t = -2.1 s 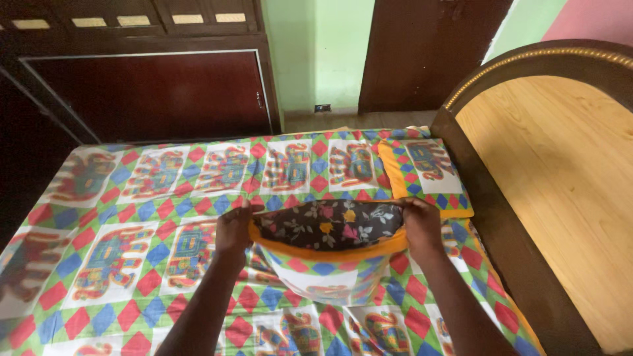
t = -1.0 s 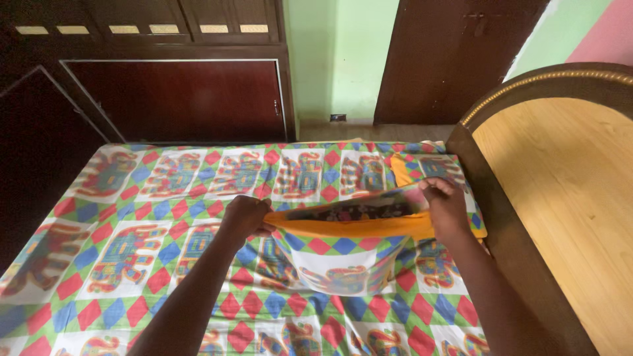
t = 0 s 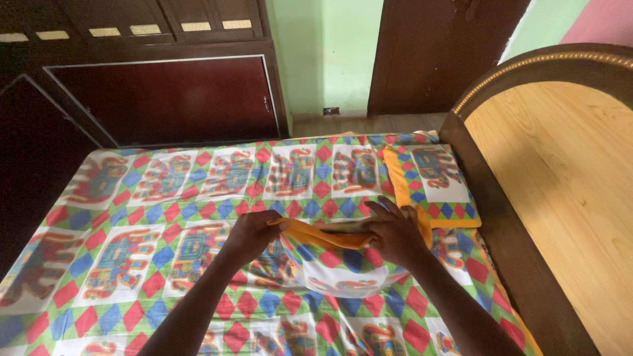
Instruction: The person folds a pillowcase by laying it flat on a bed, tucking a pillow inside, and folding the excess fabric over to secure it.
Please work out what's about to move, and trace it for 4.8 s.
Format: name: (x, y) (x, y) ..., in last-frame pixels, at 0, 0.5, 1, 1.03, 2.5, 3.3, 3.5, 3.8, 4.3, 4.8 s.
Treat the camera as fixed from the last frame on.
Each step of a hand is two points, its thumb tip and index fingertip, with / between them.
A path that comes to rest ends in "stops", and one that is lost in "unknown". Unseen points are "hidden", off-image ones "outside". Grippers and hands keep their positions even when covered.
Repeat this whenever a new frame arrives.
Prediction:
pillow in elephant-print pillowcase: (344, 259) (340, 263) (355, 273) (356, 274) (356, 251) (343, 238) (342, 235) (345, 233) (355, 225) (357, 211)
left hand: (285, 224)/(285, 225) (276, 214)/(267, 215) (351, 297)/(357, 248) (350, 298)/(355, 246) (322, 246)/(305, 219) (304, 236)/(299, 226) (304, 233)/(303, 228) (306, 240)/(302, 227) (326, 240)/(316, 223) (327, 237)/(324, 237)
right hand: (373, 243)/(364, 226) (363, 229)/(366, 232) (368, 230)/(362, 230) (366, 231)/(362, 231) (411, 244)/(407, 233) (399, 236)/(399, 238) (393, 246)/(397, 233) (390, 243)/(393, 232) (399, 225)/(404, 221) (401, 215)/(401, 212)

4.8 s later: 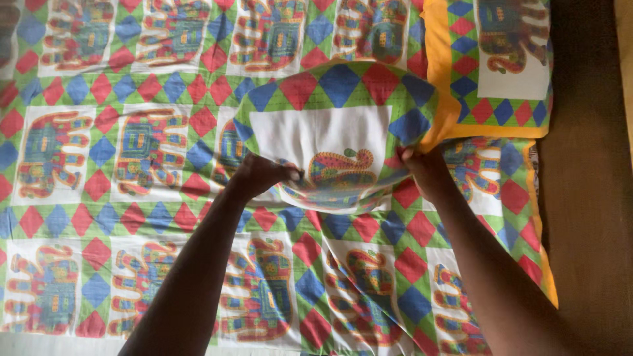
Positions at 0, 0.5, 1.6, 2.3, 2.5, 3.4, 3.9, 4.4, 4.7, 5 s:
pillow in elephant-print pillowcase: (338, 138) (330, 147) (364, 195) (495, 233) (502, 232) (497, 221) (499, 209) (508, 210) (517, 209) (515, 206)
left hand: (291, 176)/(289, 171) (289, 182)/(282, 161) (325, 182)/(314, 167) (510, 191)/(465, 181) (525, 180)/(486, 177) (510, 160)/(461, 164) (496, 206)/(456, 198) (519, 237)/(476, 223) (478, 263)/(463, 248) (435, 307)/(434, 294)
right hand: (405, 151)/(406, 145) (386, 181)/(407, 146) (462, 145)/(458, 135) outside/(621, 146) outside/(614, 154) (590, 140)/(596, 152) (593, 205)/(615, 181) (599, 233)/(615, 215) (630, 275)/(626, 265) (605, 344)/(613, 338)

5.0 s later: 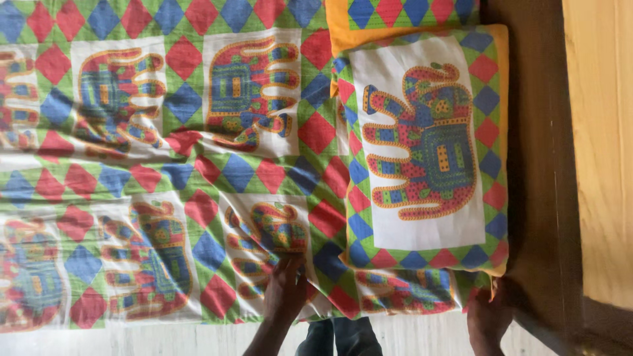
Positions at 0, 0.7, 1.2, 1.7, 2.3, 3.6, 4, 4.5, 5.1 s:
elephant-print bedsheet: (183, 119) (183, 119) (183, 119) (256, 240) (177, 225) (87, 172) (58, 171) outside outside
left hand: (302, 272)/(302, 259) (384, 299)/(384, 284) (423, 329)/(420, 312) (419, 333)/(427, 322) (369, 353)/(368, 353) (164, 324)/(172, 331) (116, 324)/(129, 324) (20, 344)/(38, 341) (2, 330)/(12, 319)
right hand: (481, 287)/(494, 278) (473, 296)/(476, 275) (471, 335)/(463, 318) (470, 328)/(468, 322) (462, 302)/(463, 302) (297, 316)/(288, 300) (239, 306)/(243, 299) (61, 330)/(68, 323) (16, 314)/(16, 307)

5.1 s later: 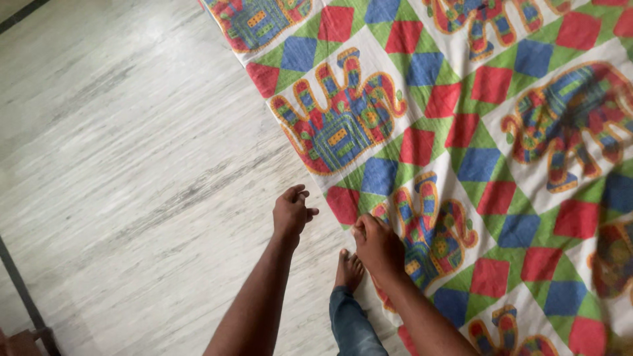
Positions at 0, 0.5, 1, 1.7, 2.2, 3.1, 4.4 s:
elephant-print bedsheet: (485, 138) (475, 123) (472, 124) (440, 74) (409, 41) outside outside
left hand: (302, 195)/(304, 187) (309, 182)/(311, 185) (299, 182)/(299, 187) (230, 78)/(234, 83) (230, 80)/(231, 86) outside outside
right hand: (354, 230)/(360, 226) (349, 231)/(352, 225) (341, 230)/(350, 230) (271, 123)/(274, 113) (262, 109)/(266, 102) outside outside

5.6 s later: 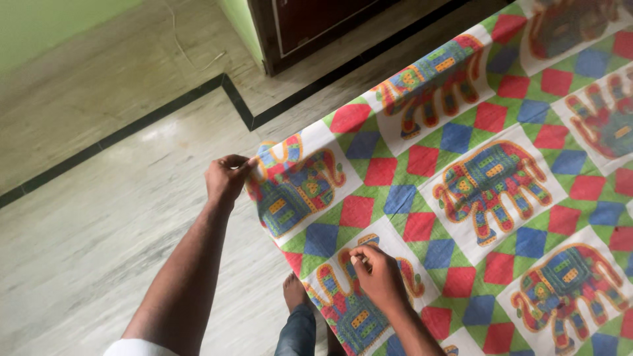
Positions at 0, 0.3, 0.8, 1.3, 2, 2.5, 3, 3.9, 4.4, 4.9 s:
elephant-print bedsheet: (514, 237) (555, 247) (494, 292) stops
left hand: (255, 161)/(250, 161) (249, 175)/(248, 172) (346, 223)/(353, 219) (377, 306)/(392, 300) outside outside outside outside outside outside
right hand: (352, 259)/(353, 252) (383, 272)/(384, 267) (417, 320)/(418, 313) outside outside outside outside outside outside outside

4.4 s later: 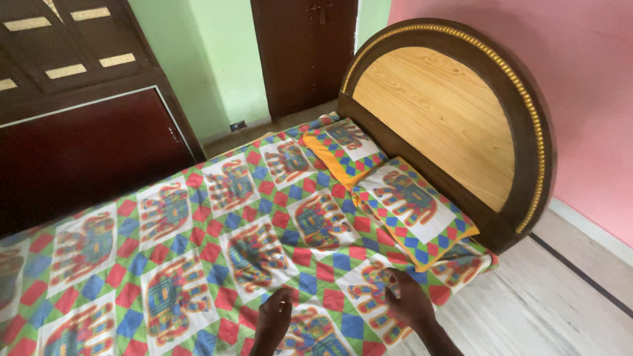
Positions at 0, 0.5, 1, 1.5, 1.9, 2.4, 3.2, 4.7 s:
left hand: (289, 297)/(291, 291) (336, 287)/(337, 278) (358, 265)/(357, 258) (379, 226)/(373, 220) (386, 220)/(376, 218) (388, 202)/(376, 198) (378, 182)/(362, 186) (384, 161)/(383, 168)
right hand: (386, 290)/(387, 270) (431, 273)/(430, 252) (450, 251)/(450, 235) (456, 203)/(455, 191) (466, 189)/(464, 178) (450, 174)/(448, 165) (438, 169)/(438, 160) (439, 174)/(443, 167)

